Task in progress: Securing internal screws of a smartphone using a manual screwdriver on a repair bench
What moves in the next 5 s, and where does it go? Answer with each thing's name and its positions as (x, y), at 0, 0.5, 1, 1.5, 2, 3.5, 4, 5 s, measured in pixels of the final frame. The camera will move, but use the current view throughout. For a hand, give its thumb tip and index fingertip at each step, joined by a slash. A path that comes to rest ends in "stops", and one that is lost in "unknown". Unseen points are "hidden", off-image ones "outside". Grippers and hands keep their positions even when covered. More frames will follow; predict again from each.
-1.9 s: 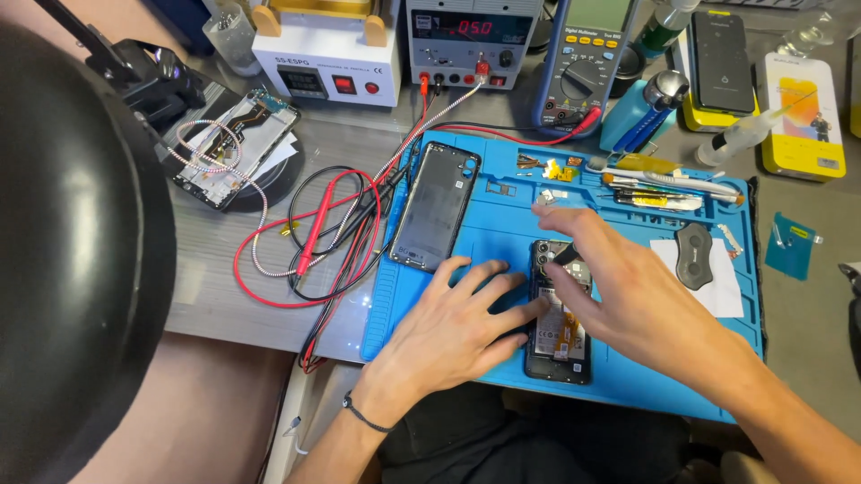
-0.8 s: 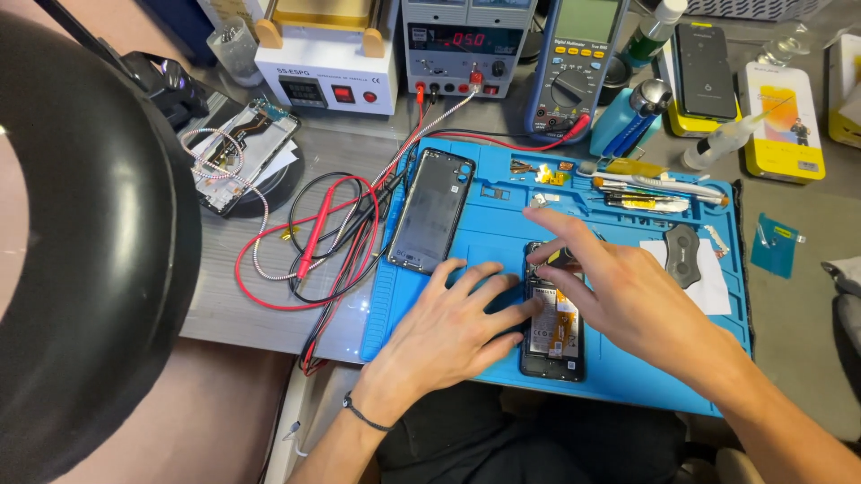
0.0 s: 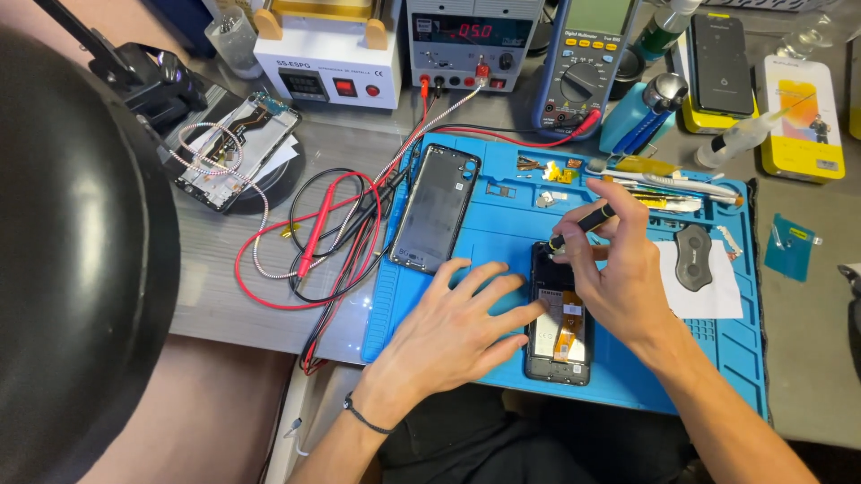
black and yellow precision screwdriver: (584, 225) (584, 224) (568, 232) (561, 228) stops
right hand: (571, 231)/(590, 188) (572, 230)/(592, 187) (553, 245)/(555, 205) (546, 235)/(547, 212) (559, 248)/(546, 239) (537, 230)/(547, 205) (532, 237)/(552, 209) (540, 244)/(545, 204)

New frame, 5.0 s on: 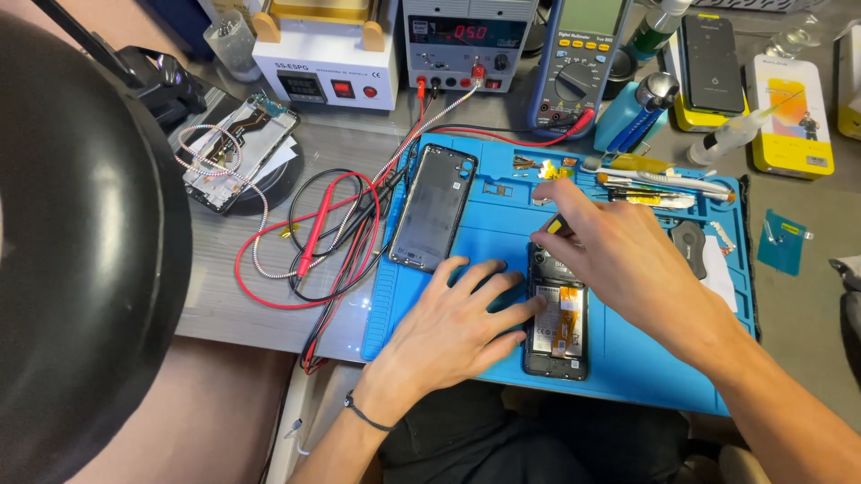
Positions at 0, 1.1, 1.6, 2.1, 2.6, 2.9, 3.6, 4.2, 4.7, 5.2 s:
black and yellow precision screwdriver: (556, 226) (610, 207) (586, 219) (584, 218) (576, 213) (559, 215) (557, 213) (557, 215) (566, 212) (572, 211)
right hand: (538, 241)/(542, 202) (588, 215)/(626, 169) (566, 229)/(599, 189) (563, 229)/(593, 188) (559, 228)/(581, 188) (553, 233)/(540, 203) (541, 224)/(547, 205) (542, 231)/(540, 203) (547, 216)/(562, 194) (547, 218)/(570, 192)

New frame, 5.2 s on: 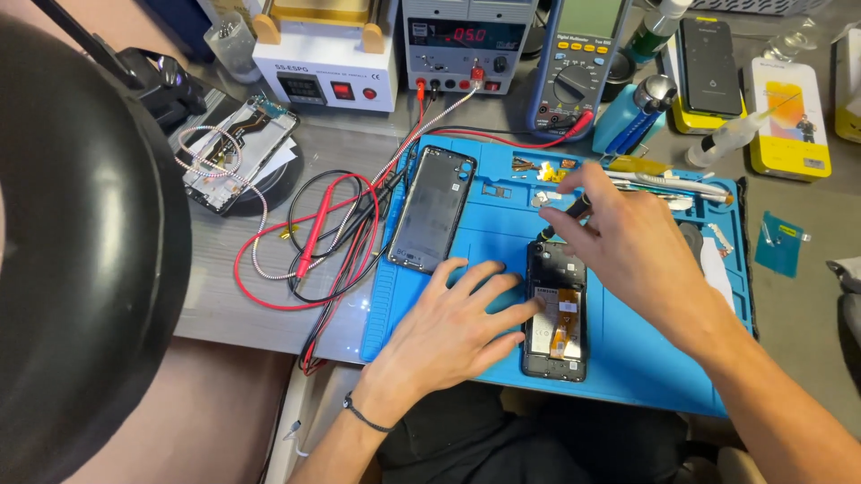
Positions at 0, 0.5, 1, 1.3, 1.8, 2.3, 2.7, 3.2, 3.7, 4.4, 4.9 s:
black and yellow precision screwdriver: (570, 212) (566, 215) (561, 215) (561, 217) (563, 216) (614, 221) (616, 221) (620, 220) (604, 233) (611, 234) (607, 259)
left hand: (521, 333)/(529, 309) (520, 332)/(531, 308) (521, 333)/(531, 309) (521, 334)/(532, 308) (522, 334)/(530, 310) (523, 334)/(538, 304) (522, 334)/(539, 305) (524, 332)/(550, 290) (541, 279)/(538, 267) (535, 272)/(532, 276) (538, 279)/(531, 262)
right hand: (545, 219)/(568, 194) (536, 221)/(562, 202) (537, 231)/(551, 198) (533, 234)/(552, 204) (538, 235)/(544, 175) (589, 227)/(631, 195) (591, 225)/(630, 198) (594, 221)/(636, 192) (580, 230)/(629, 200) (577, 239)/(632, 204) (567, 260)/(627, 230)

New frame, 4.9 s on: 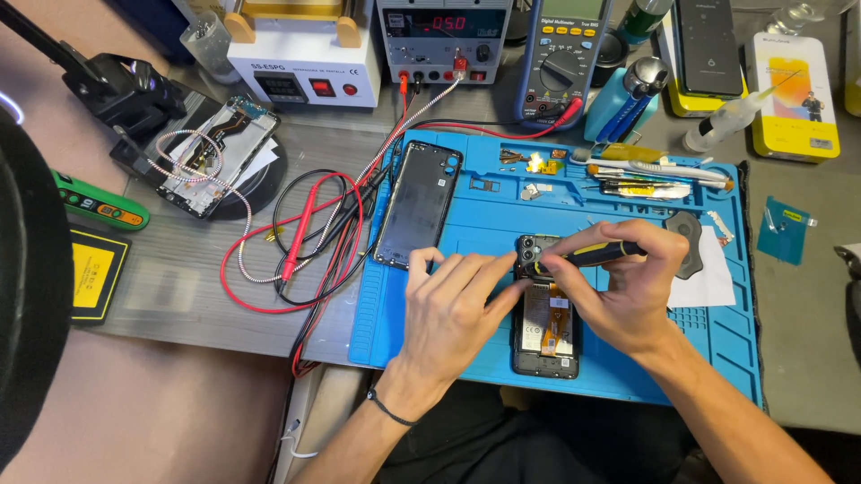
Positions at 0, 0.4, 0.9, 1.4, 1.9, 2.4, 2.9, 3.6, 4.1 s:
black and yellow precision screwdriver: (592, 254) (623, 212) (596, 215) (576, 212) (568, 210) (572, 209) (565, 212) (569, 211) (575, 207)
left hand: (523, 276)/(514, 259) (550, 307)/(537, 283) (555, 314)/(542, 290) (555, 315)/(540, 291) (558, 315)/(536, 294) (557, 315)/(536, 295) (555, 314)/(539, 290) (555, 312)/(536, 295) (554, 312)/(532, 298)
right hand: (552, 256)/(611, 224) (596, 203)/(647, 169) (571, 212)/(609, 176) (559, 220)/(573, 170) (562, 227)/(562, 207) (570, 232)/(558, 214) (568, 228)/(552, 209) (556, 220)/(570, 199) (552, 209)/(580, 195)

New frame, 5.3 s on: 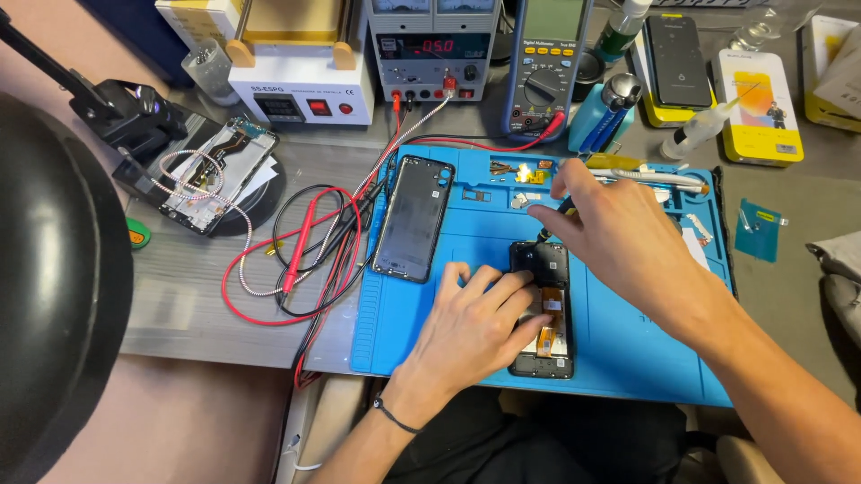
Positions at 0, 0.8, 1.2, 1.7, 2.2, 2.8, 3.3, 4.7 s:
black and yellow precision screwdriver: (561, 211) (560, 218) (559, 217) (559, 218) (610, 220) (597, 224) (598, 221) (578, 221)
right hand: (534, 215)/(563, 196) (545, 230)/(549, 182) (540, 228)/(548, 186) (543, 228)/(551, 191) (589, 227)/(631, 186) (577, 231)/(613, 188) (578, 230)/(613, 187) (580, 234)/(549, 212)

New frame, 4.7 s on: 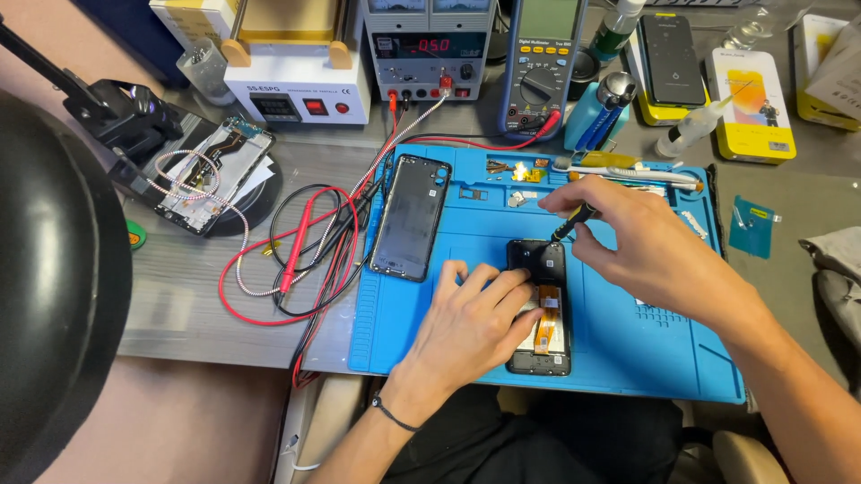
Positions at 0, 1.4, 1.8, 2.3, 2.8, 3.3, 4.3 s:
black and yellow precision screwdriver: (574, 219) (582, 216) (582, 219) (579, 215) (582, 213) (582, 214) (647, 251)
left hand: (540, 306)/(526, 294) (541, 306)/(531, 289) (540, 308)/(530, 291) (541, 308)/(530, 289) (540, 307)/(533, 289) (538, 308)/(533, 288) (503, 282)/(517, 266)
right hand: (577, 232)/(546, 211) (560, 226)/(580, 196) (574, 238)/(572, 188) (561, 241)/(566, 179) (561, 234)/(575, 184) (560, 234)/(576, 184) (626, 265)/(681, 210)

